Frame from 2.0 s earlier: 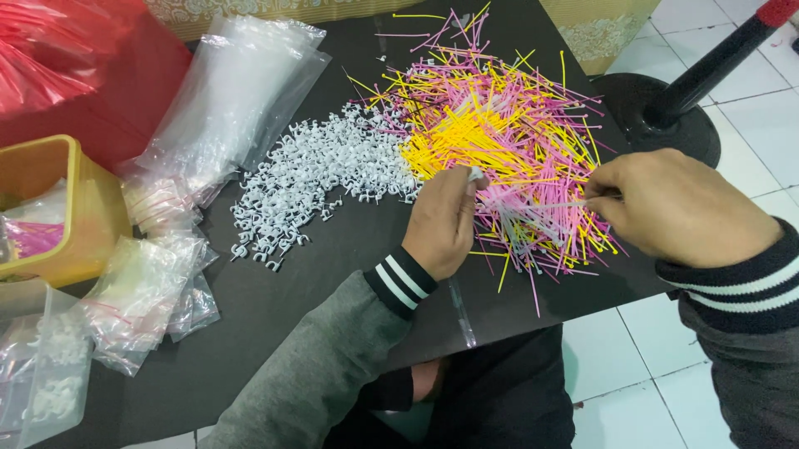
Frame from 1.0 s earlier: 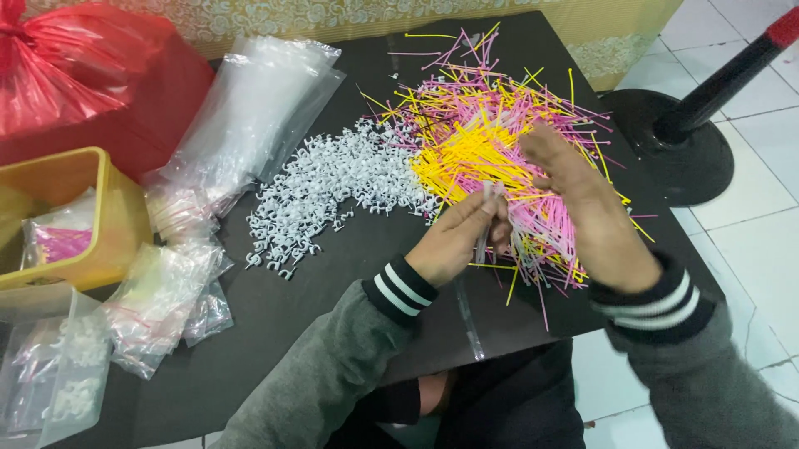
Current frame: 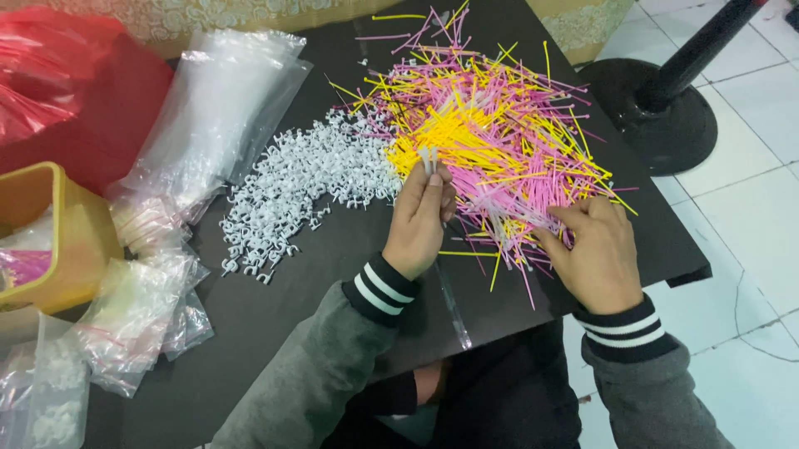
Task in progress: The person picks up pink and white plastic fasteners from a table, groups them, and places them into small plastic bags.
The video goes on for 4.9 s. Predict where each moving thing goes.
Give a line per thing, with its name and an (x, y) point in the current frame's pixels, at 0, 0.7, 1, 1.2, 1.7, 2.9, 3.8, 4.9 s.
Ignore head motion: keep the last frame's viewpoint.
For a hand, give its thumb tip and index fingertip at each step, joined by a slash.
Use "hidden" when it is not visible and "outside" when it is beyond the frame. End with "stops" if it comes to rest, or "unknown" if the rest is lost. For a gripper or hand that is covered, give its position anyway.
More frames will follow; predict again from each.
bundle of white plastic fasteners: (428, 162) (439, 163) (444, 163) (446, 165) (469, 181) (429, 165) (428, 158) (432, 156)
white plastic fastener: (531, 220) (540, 204) (560, 199) (564, 196) (473, 209) hidden hidden hidden
white plastic fastener: hidden hidden hidden hidden hidden hidden (476, 178) (508, 151)
left hand: (433, 176)/(451, 183) (442, 179)/(458, 183) (448, 182)/(459, 181) (448, 184)/(459, 183) (467, 192)/(486, 197) (431, 176)/(446, 183) (430, 175)/(438, 178) (431, 174)/(431, 174)
right hand: (541, 237)/(551, 214) (575, 214)/(580, 204) (604, 201)/(609, 195) (617, 188)/(620, 186) (505, 189)/(504, 183) (494, 232)/(513, 225) (504, 180)/(510, 175) (542, 147)/(533, 140)

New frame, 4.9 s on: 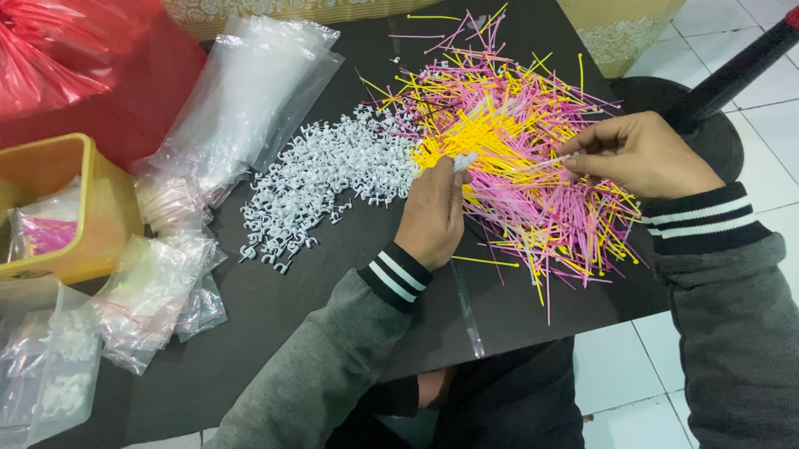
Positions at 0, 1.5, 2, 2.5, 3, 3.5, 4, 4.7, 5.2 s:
bundle of white plastic fasteners: (463, 163) (486, 191) (475, 175) (470, 178) (464, 178) (464, 174) (430, 157) (416, 156) (448, 163)
left hand: (461, 182)/(461, 181) (486, 197)/(494, 208) (474, 185)/(482, 201) (469, 188)/(479, 202) (465, 188)/(475, 199) (481, 183)/(483, 177) (436, 160)/(455, 174) (424, 166)/(441, 171) (453, 174)/(471, 177)
right hand: (574, 164)/(565, 156) (520, 157)/(502, 135) (572, 232)/(579, 223) (558, 205)/(555, 196) (550, 197)/(544, 186) (488, 194)/(482, 193) (526, 174)/(522, 171) (524, 205)/(526, 198) (523, 193)/(518, 192)

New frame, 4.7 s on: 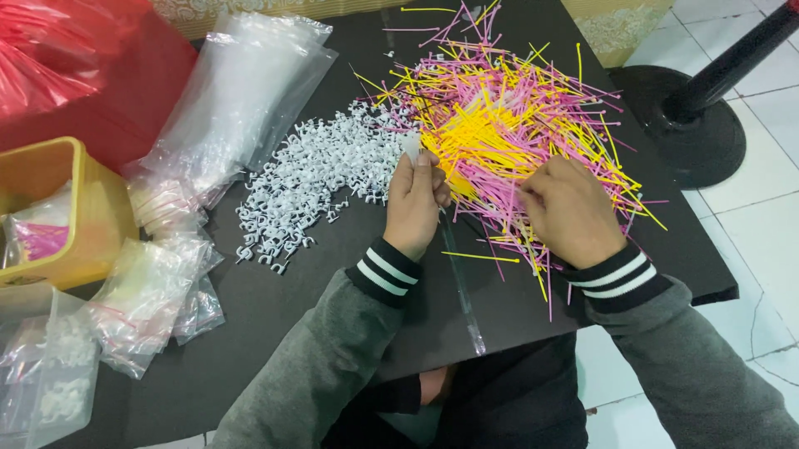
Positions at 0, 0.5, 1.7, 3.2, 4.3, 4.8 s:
bundle of white plastic fasteners: (411, 148) (444, 156) (432, 155) (500, 192) stops
white plastic fastener: hidden hidden (494, 199) (522, 203) (537, 180) hidden
left hand: (419, 159)/(438, 163) (450, 167)/(468, 169) (456, 156)/(466, 160) (497, 208)/(492, 222) (504, 200)/(512, 220) (502, 203)/(510, 219)
right hand: (523, 197)/(525, 189) (522, 184)/(517, 184) (525, 201)/(514, 197) (522, 209)/(516, 206) (620, 110)/(516, 115) (544, 145)/(472, 132)

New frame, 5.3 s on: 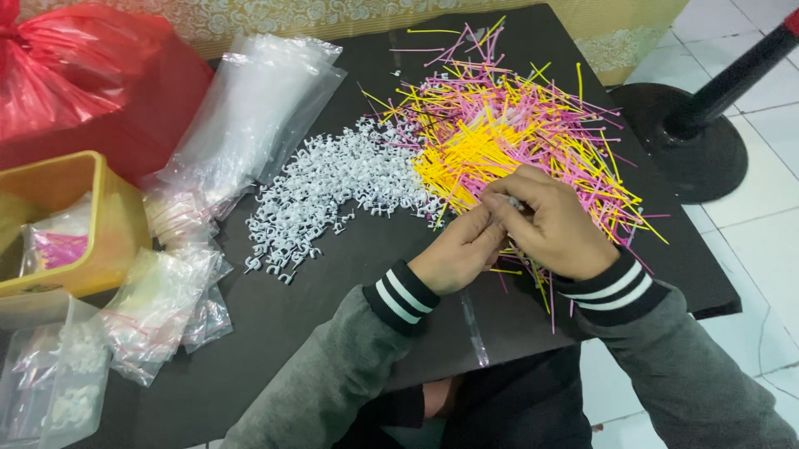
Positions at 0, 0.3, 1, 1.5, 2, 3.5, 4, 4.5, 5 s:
bundle of white plastic fasteners: (512, 205) (511, 205) (458, 184) (456, 174) (492, 195) (452, 179) (448, 180) (464, 181) (495, 203)
white plastic fastener: hidden hidden hidden hidden hidden hidden (521, 226) (525, 208) (501, 214)
left hand: (502, 217)/(508, 235) (502, 222)/(505, 235) (460, 194)/(472, 205) (458, 186)/(474, 200) (480, 210)/(491, 204) (456, 190)/(472, 199) (452, 190)/(469, 199) (467, 199)/(474, 198) (493, 220)/(499, 222)
right hand: (491, 201)/(483, 192) (486, 203)/(487, 202) (535, 249)/(534, 242) (546, 218)/(545, 213) (514, 217)/(506, 216) (518, 257)/(536, 246) (530, 234)/(533, 232) (553, 216)/(559, 221) (519, 219)/(512, 217)

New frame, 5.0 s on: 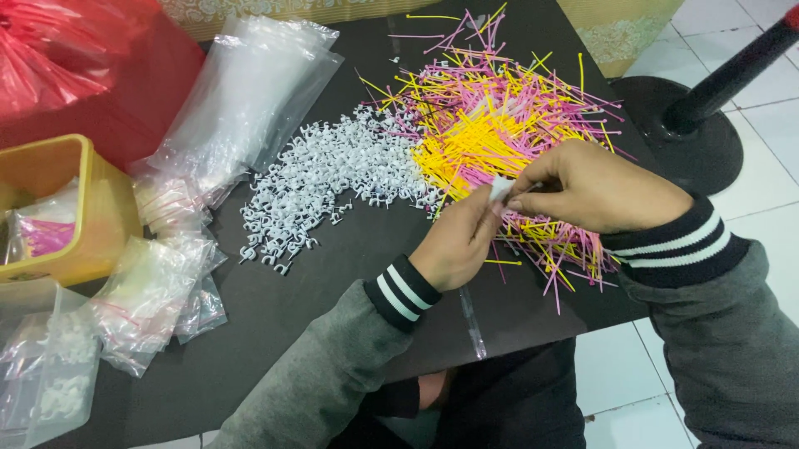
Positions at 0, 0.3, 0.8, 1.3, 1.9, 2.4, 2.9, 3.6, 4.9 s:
bundle of white plastic fasteners: (501, 191) (506, 193) (498, 188) (497, 186) (497, 187) (460, 168) (459, 176) (447, 175) (439, 169)
white plastic fastener: (506, 202) (515, 194) (534, 174) (531, 171) hidden hidden hidden hidden hidden
left hand: (498, 208)/(504, 210) (504, 210)/(510, 224) (497, 205)/(506, 218) (499, 203)/(512, 213) (498, 199)/(516, 213) (465, 177)/(482, 189) (463, 185)/(478, 194) (452, 185)/(469, 186) (446, 179)/(464, 182)
right hand: (525, 207)/(517, 205) (529, 193)/(526, 197) (571, 170)/(558, 128) (560, 165)/(553, 139) (523, 191)/(497, 164) (515, 238)/(516, 224) (534, 236)/(534, 239) (511, 232)/(510, 227) (521, 202)/(522, 196)

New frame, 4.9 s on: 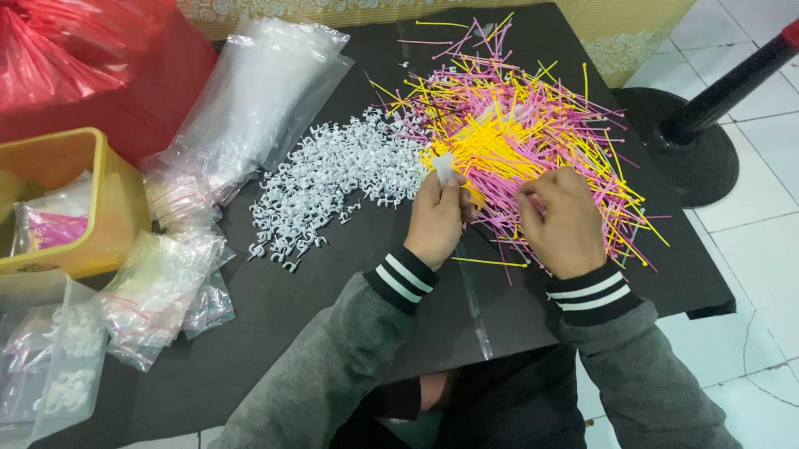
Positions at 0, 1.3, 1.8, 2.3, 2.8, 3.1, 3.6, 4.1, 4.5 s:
bundle of white plastic fasteners: (442, 168) (449, 167) (451, 166) (457, 167) (461, 170) (464, 170) (488, 176) (502, 180) (469, 163)
left hand: (449, 179)/(467, 182) (457, 179)/(473, 180) (458, 179)/(474, 182) (465, 180)/(478, 184) (466, 182)/(481, 187) (468, 184)/(484, 188) (488, 195)/(496, 175) (500, 200)/(512, 192) (476, 181)/(487, 178)
right hand: (523, 203)/(523, 197) (527, 259)/(529, 253) (545, 247)/(545, 247) (551, 243)/(558, 238) (534, 256)/(540, 253) (541, 271)/(549, 266) (576, 231)/(579, 229) (525, 185)/(530, 184) (592, 269)/(593, 265)

